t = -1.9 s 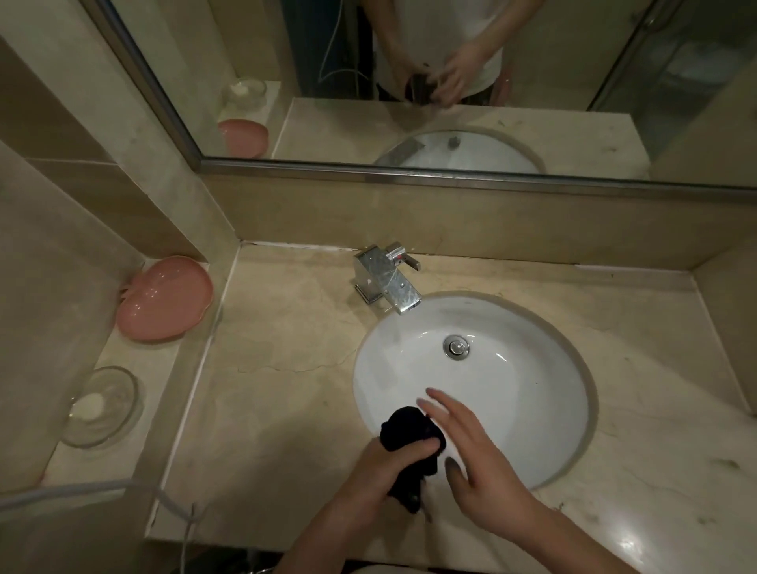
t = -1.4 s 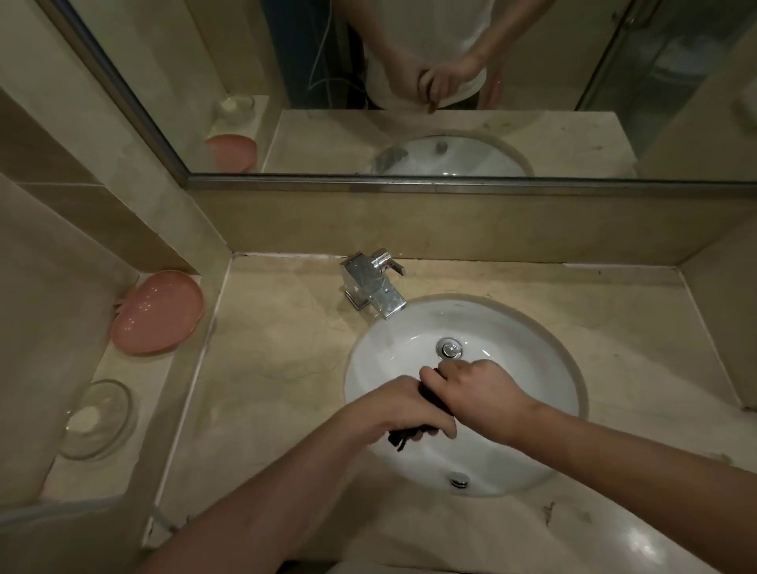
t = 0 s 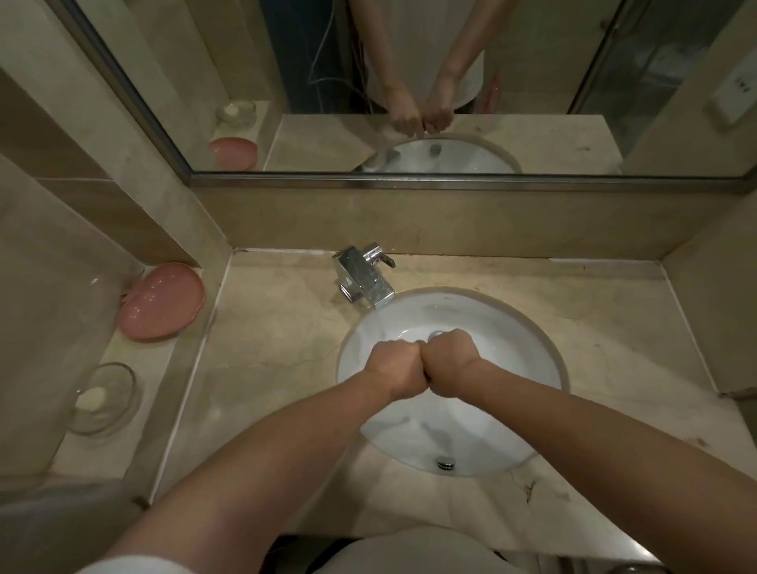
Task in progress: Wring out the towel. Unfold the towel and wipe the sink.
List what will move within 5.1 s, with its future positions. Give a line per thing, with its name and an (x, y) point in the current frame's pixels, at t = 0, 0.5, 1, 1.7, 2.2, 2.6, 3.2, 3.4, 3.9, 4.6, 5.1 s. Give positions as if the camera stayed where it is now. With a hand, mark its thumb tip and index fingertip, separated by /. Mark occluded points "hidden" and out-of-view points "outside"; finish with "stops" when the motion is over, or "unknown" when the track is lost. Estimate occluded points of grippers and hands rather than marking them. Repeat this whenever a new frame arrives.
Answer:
dark navy towel: (423, 372) (450, 332) (430, 408) (451, 389) (446, 343) (413, 370) (373, 373) (358, 348) (325, 359) (295, 382) (285, 342)
left hand: (422, 370)/(422, 361) (442, 342)/(448, 324) (463, 427)/(448, 411) (439, 386)/(436, 370) (438, 348)/(432, 331) (389, 318)/(389, 351) (354, 397)/(367, 345) (339, 392)/(349, 346) (315, 329)/(333, 311) (269, 372)/(260, 381) (238, 380)/(231, 364)
right hand: (437, 367)/(428, 358) (454, 354)/(458, 348) (467, 389)/(458, 376) (470, 403)/(477, 402) (461, 354)/(460, 345) (430, 378)/(467, 376) (383, 322)/(380, 340) (375, 313)/(373, 306) (353, 360)/(347, 396) (319, 369)/(331, 346) (263, 382)/(252, 357)

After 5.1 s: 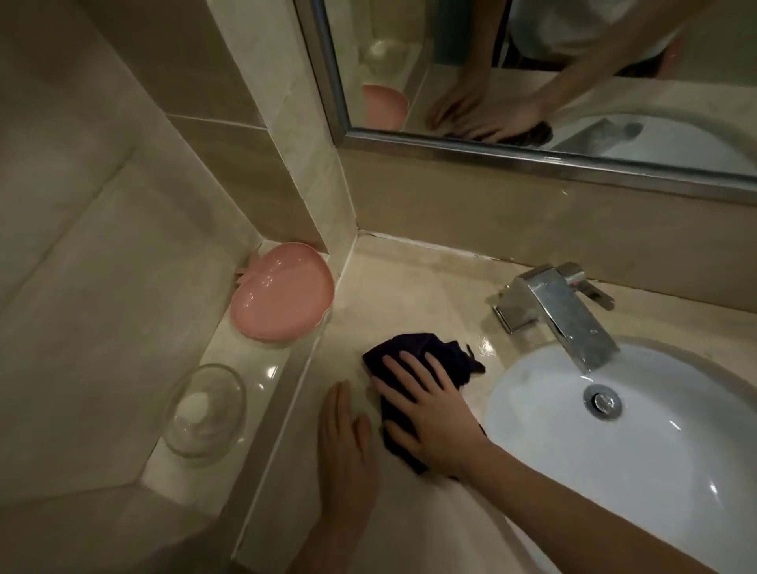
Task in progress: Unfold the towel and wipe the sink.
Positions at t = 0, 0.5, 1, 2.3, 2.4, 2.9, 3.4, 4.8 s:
dark navy towel: (421, 373) (442, 357) (454, 382) (436, 277) (433, 290) (433, 383) (320, 452) outside
left hand: (360, 414)/(349, 384) (358, 420)/(356, 393) (357, 418)/(356, 394) (355, 415)/(348, 385) (354, 415)/(346, 385) (358, 460)/(352, 420) (279, 542)/(265, 494) outside/(424, 568)
right hand: (389, 422)/(377, 382) (398, 381)/(414, 336) (416, 407)/(425, 369) (404, 279)/(411, 253) (396, 294)/(407, 266) (402, 396)/(401, 359) (273, 491)/(286, 446) outside

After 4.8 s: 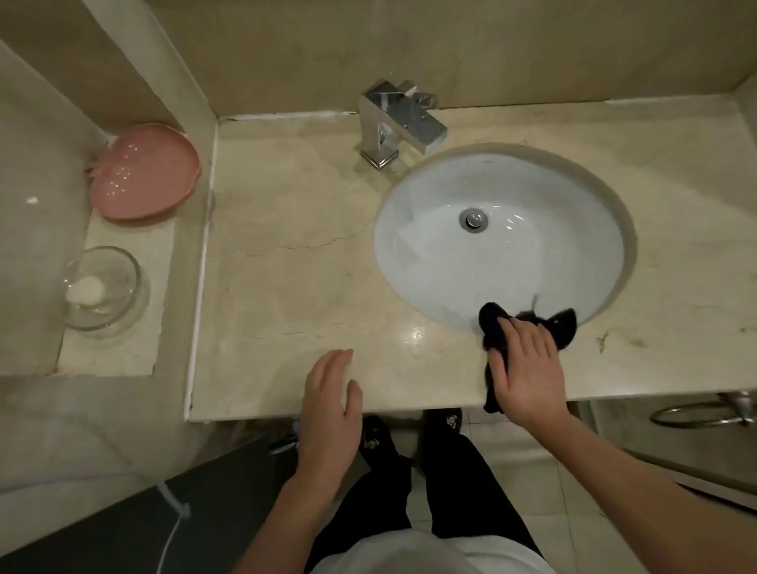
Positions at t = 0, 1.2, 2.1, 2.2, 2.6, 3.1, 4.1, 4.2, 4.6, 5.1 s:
dark navy towel: (524, 335) (638, 306) (657, 290) (660, 283) outside outside (683, 222) (703, 199) (728, 232) (696, 130)
left hand: (351, 379)/(352, 351) (621, 333)/(612, 323) (627, 315)/(621, 288) (632, 313)/(629, 285) (684, 305)/(690, 278) (700, 301)/(713, 280) (663, 260)/(655, 238) (667, 241)/(654, 218) (643, 217)/(620, 219) (650, 211)/(623, 216)
right hand: (496, 352)/(504, 327) (605, 340)/(601, 295) (616, 322)/(618, 283) (624, 321)/(624, 281) outside outside (648, 242)/(645, 209) (672, 209)/(675, 178) (688, 252)/(692, 219) (661, 119)/(683, 101)

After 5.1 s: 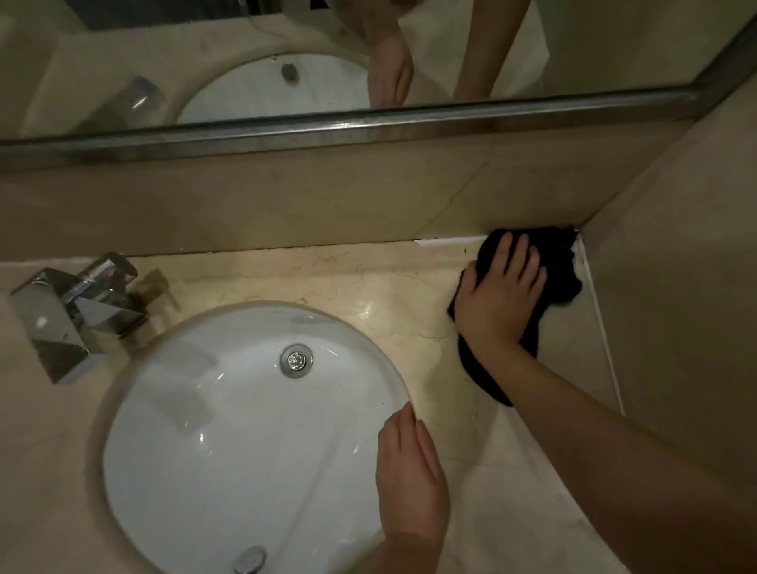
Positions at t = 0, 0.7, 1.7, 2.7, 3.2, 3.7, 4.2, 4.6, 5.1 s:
dark navy towel: (520, 284) (550, 310) (453, 311) (494, 322) (505, 311) (359, 283) (261, 289) (194, 315) (75, 540)
left hand: (417, 425)/(417, 402) (416, 426)/(416, 406) (416, 425)/(415, 405) (415, 423)/(418, 405) (417, 422)/(420, 404) (306, 450)/(317, 438) (244, 459)/(248, 434) (170, 471)/(177, 457) (49, 483)/(57, 461)
right hand: (477, 269)/(509, 242) (515, 293)/(532, 263) (410, 303)/(410, 260) (470, 310)/(476, 275) (485, 293)/(497, 261) (335, 288)/(344, 258) (238, 294)/(232, 260) (167, 364)/(154, 310) (48, 500)/(37, 466)

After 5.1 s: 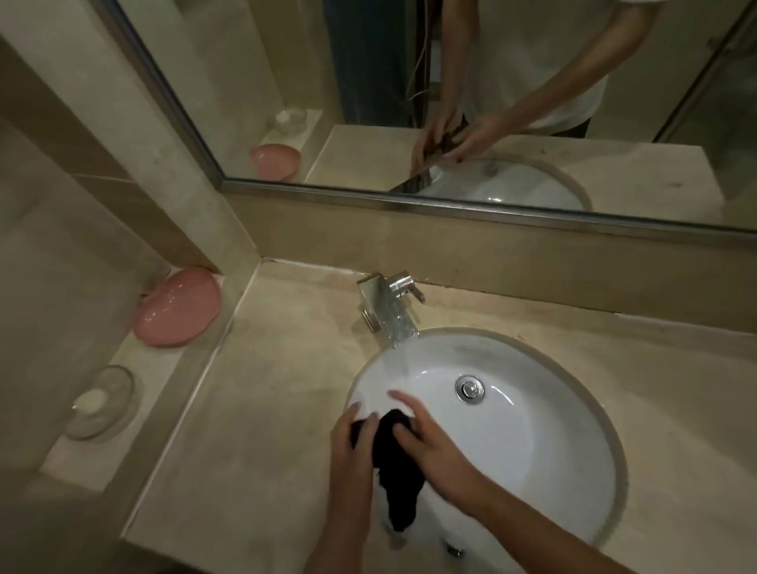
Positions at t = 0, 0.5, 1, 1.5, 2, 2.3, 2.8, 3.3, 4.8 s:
dark navy towel: (396, 462) (481, 462) (606, 483) (617, 536) outside (725, 502) (731, 377) (741, 452) (468, 316)
left hand: (377, 416)/(366, 404) (417, 467)/(455, 425) (581, 529)/(567, 508) (594, 509)/(595, 493) (706, 505)/(671, 468) (655, 473)/(630, 432) (658, 500)/(634, 462) (655, 505)/(637, 470) (345, 399)/(321, 374)
right hand: (393, 424)/(383, 400) (516, 418)/(498, 428) (631, 394)/(605, 343) (694, 538)/(680, 535) outside (704, 485)/(726, 460) (705, 356)/(713, 337) (713, 431)/(718, 399) (431, 324)/(438, 304)

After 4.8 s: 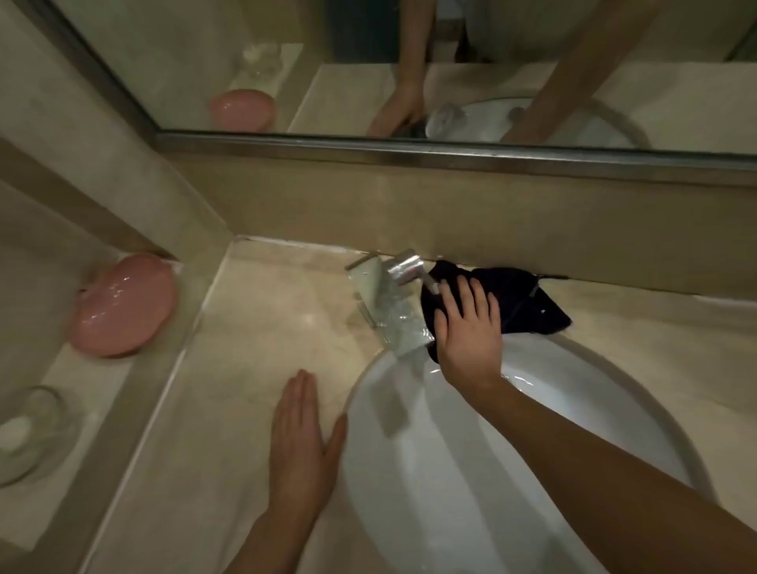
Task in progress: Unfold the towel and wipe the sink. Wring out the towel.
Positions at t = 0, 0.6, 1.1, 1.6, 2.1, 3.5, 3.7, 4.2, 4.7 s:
dark navy towel: (491, 302) (322, 337) (282, 359) (241, 388) (343, 544) outside outside outside outside
left hand: (336, 414)/(307, 381) (253, 424)/(238, 391) (232, 434)/(218, 404) (137, 504)/(139, 473) (303, 562)/(316, 522) outside outside outside/(545, 510) outside
right hand: (443, 313)/(451, 287) (290, 346)/(289, 317) (237, 403)/(227, 375) (182, 426)/(182, 394) outside/(306, 535) outside outside (619, 560)/(592, 546) outside

